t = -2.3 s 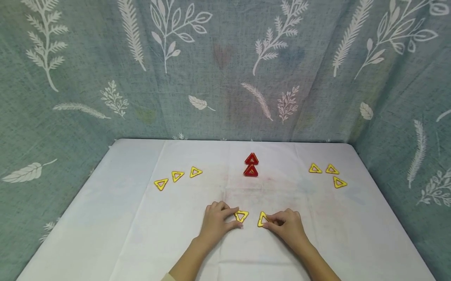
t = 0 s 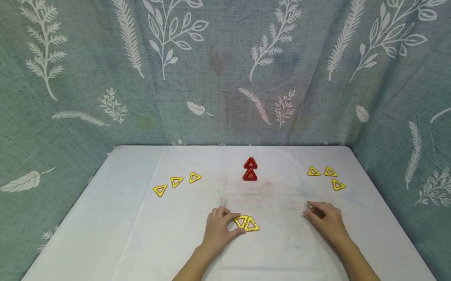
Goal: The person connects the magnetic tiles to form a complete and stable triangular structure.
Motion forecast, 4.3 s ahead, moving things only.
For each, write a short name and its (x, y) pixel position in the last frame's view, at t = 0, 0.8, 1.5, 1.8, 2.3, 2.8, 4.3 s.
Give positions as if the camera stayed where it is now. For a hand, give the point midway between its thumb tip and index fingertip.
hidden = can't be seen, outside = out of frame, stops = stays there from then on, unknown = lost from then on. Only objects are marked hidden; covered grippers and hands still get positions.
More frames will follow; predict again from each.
yellow and red triangular magnetic tile: (338, 186) (338, 186) (333, 186) (329, 188) (318, 193) (305, 198) (262, 221)
right hand: (297, 207) (331, 188) (326, 187) (322, 189) (310, 195) (297, 199) (253, 222)

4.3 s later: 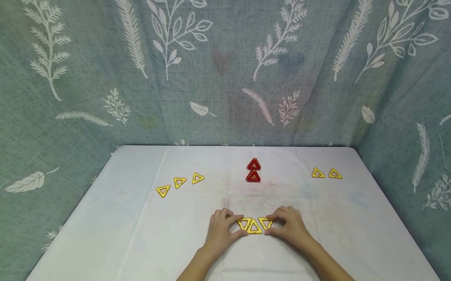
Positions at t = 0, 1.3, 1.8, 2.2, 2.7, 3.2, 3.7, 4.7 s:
yellow and red triangular magnetic tile: (266, 223) (261, 218) (259, 217) (258, 215) stops
yellow and red triangular magnetic tile: (318, 173) (318, 173) (318, 173) (318, 173) (317, 174) (314, 174) (313, 176) (301, 193)
right hand: (256, 224) (268, 207) (295, 192) (311, 179) (309, 174) (307, 174) (304, 175) (291, 192)

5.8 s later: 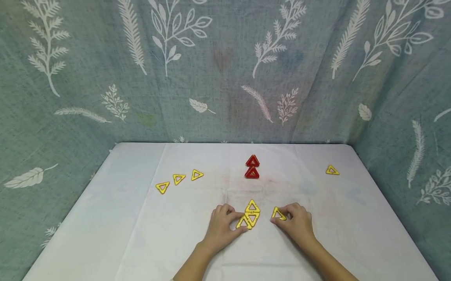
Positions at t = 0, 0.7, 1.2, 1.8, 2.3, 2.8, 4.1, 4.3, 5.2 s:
yellow and red triangular magnetic tile: (244, 223) (245, 223) (246, 224) (244, 234) (245, 238) (245, 239) (246, 238) (246, 238) (251, 237)
yellow and red triangular magnetic tile: (252, 218) (252, 219) (253, 219) (250, 226) stops
yellow and red triangular magnetic tile: (252, 207) (252, 207) (252, 208) (247, 214) (244, 216) (242, 218) (245, 221) stops
yellow and red triangular magnetic tile: (278, 215) (264, 222) (262, 223) (261, 227) (260, 226) (259, 226) (256, 224) stops
left hand: (238, 221) (238, 222) (238, 221) (234, 212) (235, 215) (234, 217) (236, 224) (236, 223) (239, 221)
right hand: (266, 215) (252, 223) (251, 224) (250, 228) (255, 228) (255, 226) (250, 229) (248, 227) (245, 222)

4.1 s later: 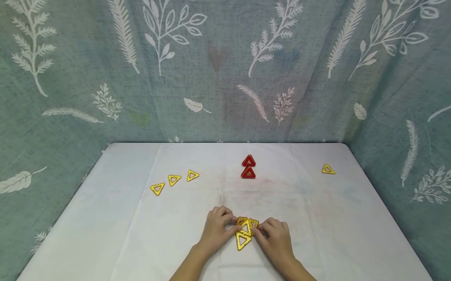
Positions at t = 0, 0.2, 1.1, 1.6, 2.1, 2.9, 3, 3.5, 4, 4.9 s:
yellow and red triangular magnetic tile: (242, 240) (243, 240) (248, 238) (248, 238) (255, 235) (258, 230) (258, 229) (252, 229) (251, 226) (252, 209)
yellow and red triangular magnetic tile: (245, 228) (246, 228) (247, 226) (247, 227) (248, 228) (247, 230) (247, 229) (248, 231) (248, 229) (249, 211)
yellow and red triangular magnetic tile: (242, 222) (242, 222) (244, 222) (243, 223) (244, 224) (244, 230) (243, 229) (245, 229) (246, 227) (248, 210)
yellow and red triangular magnetic tile: (253, 225) (251, 223) (251, 222) (250, 224) (250, 224) (247, 223) (247, 223) (248, 224) (249, 222) (250, 206)
left hand: (232, 225) (233, 225) (236, 222) (237, 221) (236, 224) (235, 229) (235, 229) (234, 231) (235, 231) (237, 210)
right hand: (246, 230) (244, 228) (241, 223) (237, 234) (246, 234) (254, 233) (253, 231) (246, 229) (243, 228) (246, 211)

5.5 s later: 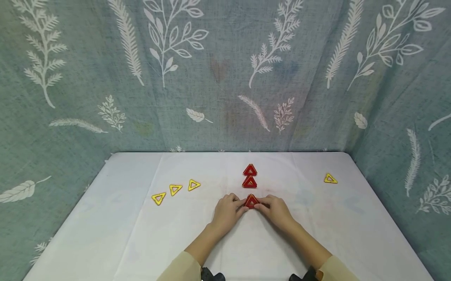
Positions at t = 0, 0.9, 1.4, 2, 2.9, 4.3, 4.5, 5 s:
yellow triangular magnetic tile: (193, 185) (193, 185) (193, 185) (193, 186) (194, 187) (205, 206) (208, 209) (215, 215)
yellow triangular magnetic tile: (330, 179) (330, 179) (330, 179) (330, 179) (331, 178) (318, 201) (315, 205) (307, 213)
left hand: (238, 204) (226, 198) (204, 192) (186, 186) (187, 185) (198, 203) (200, 205) (208, 212)
right hand: (247, 203) (255, 198) (277, 193) (319, 184) (319, 178) (303, 199) (300, 203) (291, 211)

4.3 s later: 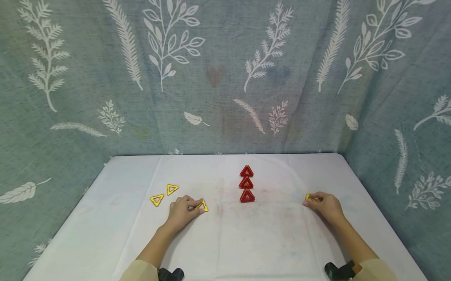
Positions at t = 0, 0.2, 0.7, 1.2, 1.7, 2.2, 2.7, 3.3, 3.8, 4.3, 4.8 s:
yellow triangular magnetic tile: (202, 206) (205, 208) (212, 214) (221, 225) (230, 229) (240, 231) (246, 232) stops
yellow triangular magnetic tile: (311, 198) (307, 202) (300, 210) (292, 216) (279, 225) (272, 228) (264, 230) (260, 232) stops
left hand: (195, 204) (198, 206) (205, 212) (215, 222) (223, 227) (234, 228) (240, 230) (242, 232) (242, 232) (240, 232) (224, 228)
right hand: (298, 199) (295, 202) (286, 210) (279, 217) (266, 226) (259, 230) (252, 232) stops

